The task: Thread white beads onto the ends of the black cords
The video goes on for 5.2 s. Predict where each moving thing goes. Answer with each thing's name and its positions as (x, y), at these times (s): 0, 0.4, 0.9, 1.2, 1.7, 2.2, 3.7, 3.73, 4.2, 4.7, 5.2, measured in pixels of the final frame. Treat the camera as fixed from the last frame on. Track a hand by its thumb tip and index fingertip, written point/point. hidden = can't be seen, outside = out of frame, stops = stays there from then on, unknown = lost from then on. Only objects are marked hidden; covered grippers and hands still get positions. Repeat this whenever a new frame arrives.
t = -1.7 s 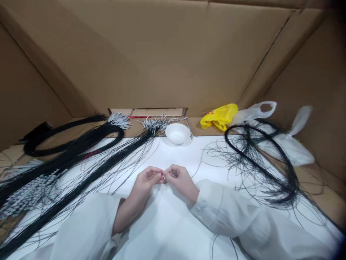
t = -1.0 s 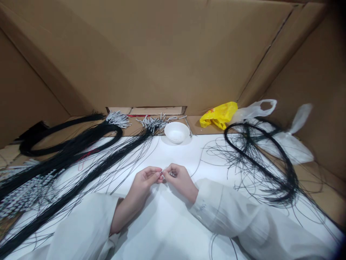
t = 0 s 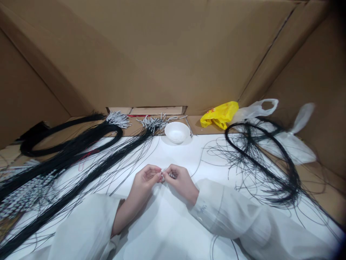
single black cord with white beaded end: (163, 173) (163, 174) (162, 173) (163, 173) (162, 173) (161, 173) (164, 170) (165, 170) (169, 172) (170, 172) (168, 176)
left hand: (163, 174)/(160, 172) (163, 174)/(162, 172) (160, 174)/(161, 174) (161, 175)/(162, 175) (161, 173)/(162, 176) (161, 173)/(163, 176) (155, 170)/(154, 171) (155, 170)/(154, 172) (159, 174)/(159, 177) (159, 177)/(159, 180) (158, 179)/(160, 180)
right hand: (164, 173)/(163, 178) (164, 174)/(163, 179) (164, 173)/(163, 178) (164, 175)/(163, 179) (163, 173)/(164, 176) (162, 174)/(164, 177) (173, 172)/(177, 174) (174, 172)/(177, 174) (180, 169)/(178, 170) (180, 170)/(178, 171) (177, 177)/(174, 176)

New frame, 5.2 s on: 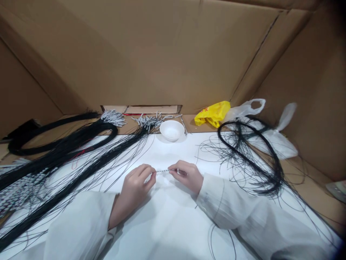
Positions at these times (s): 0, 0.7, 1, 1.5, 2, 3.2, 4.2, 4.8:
single black cord with white beaded end: (162, 171) (164, 172) (163, 174) (163, 176) (165, 173) (164, 177) (164, 178) (157, 167)
left hand: (153, 174)/(155, 176) (154, 176)/(156, 179) (157, 179)/(158, 180) (158, 180)/(160, 181) (160, 173)/(163, 174) (163, 175)/(161, 179) (160, 178)/(161, 184) (144, 165)/(145, 167)
right hand: (171, 172)/(168, 171) (173, 174)/(171, 173) (168, 177)/(166, 174) (167, 178)/(166, 178) (168, 175)/(168, 176) (166, 179)/(165, 179) (165, 181)/(165, 180) (168, 171)/(170, 177)

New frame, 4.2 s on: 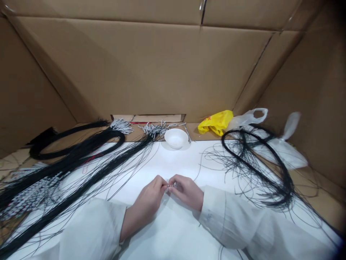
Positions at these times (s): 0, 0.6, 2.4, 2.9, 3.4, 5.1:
single black cord with white beaded end: (168, 185) (161, 174) (158, 102) hidden hidden hidden
bundle of black cords with white beaded ends: (112, 166) (112, 166) (112, 166) (141, 145) (148, 143) (141, 137)
left hand: (165, 185)/(165, 190) (150, 171)/(151, 174) (63, 182)/(65, 189) (143, 161)/(131, 141) (145, 152)/(140, 149) (140, 141)/(138, 143)
right hand: (169, 188)/(169, 187) (173, 178)/(174, 185) (164, 105)/(164, 107) (159, 152)/(159, 150) (149, 150)/(151, 149) (146, 135)/(146, 146)

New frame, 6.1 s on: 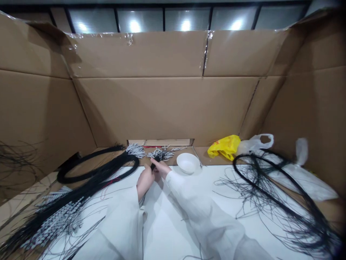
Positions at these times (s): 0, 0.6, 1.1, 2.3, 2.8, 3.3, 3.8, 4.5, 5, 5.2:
left hand: (154, 170)/(151, 168) (154, 168)/(151, 175) (155, 155)/(155, 166) (165, 161)/(160, 167) (158, 151)/(161, 160) (161, 143)/(163, 153) (156, 147)/(157, 151) (154, 146)/(152, 150) (163, 150)/(164, 156) (158, 146)/(165, 154)
right hand: (151, 158)/(150, 164) (155, 133)/(154, 136) (143, 132)/(153, 138) (149, 133)/(157, 141) (173, 124)/(149, 136) (160, 135)/(156, 148) (170, 138)/(170, 142) (153, 150)/(156, 153) (167, 140)/(172, 142) (164, 141)/(168, 145)

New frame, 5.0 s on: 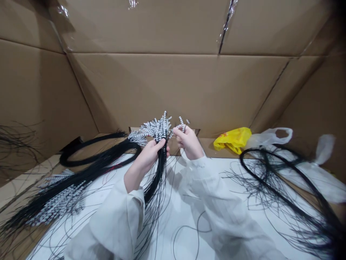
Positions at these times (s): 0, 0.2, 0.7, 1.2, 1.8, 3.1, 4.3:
bundle of black cords with white beaded ends: (162, 156) (162, 156) (160, 156) (159, 156) (160, 157) (161, 159) (154, 157)
left hand: (167, 139)/(168, 146) (161, 134)/(169, 143) (162, 134)/(165, 141) (160, 135)/(164, 136) (163, 137)/(164, 142) (169, 149)/(168, 151) (158, 139)/(159, 143)
right hand: (172, 128)/(177, 131) (169, 130)/(173, 133) (165, 140)/(166, 134) (161, 143)/(161, 139) (166, 139)/(168, 138) (163, 140)/(168, 135) unknown

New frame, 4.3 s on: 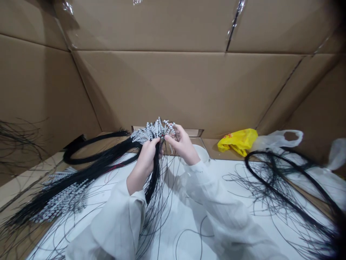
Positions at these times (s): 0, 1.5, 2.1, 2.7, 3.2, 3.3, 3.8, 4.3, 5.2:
bundle of black cords with white beaded ends: (157, 157) hidden (151, 162) (146, 161) (146, 161) (146, 161) (146, 162) (143, 160) (148, 156)
single black cord with white beaded end: hidden (171, 127) (197, 118) (219, 115) (189, 122) (195, 123) (200, 122) (216, 118) hidden

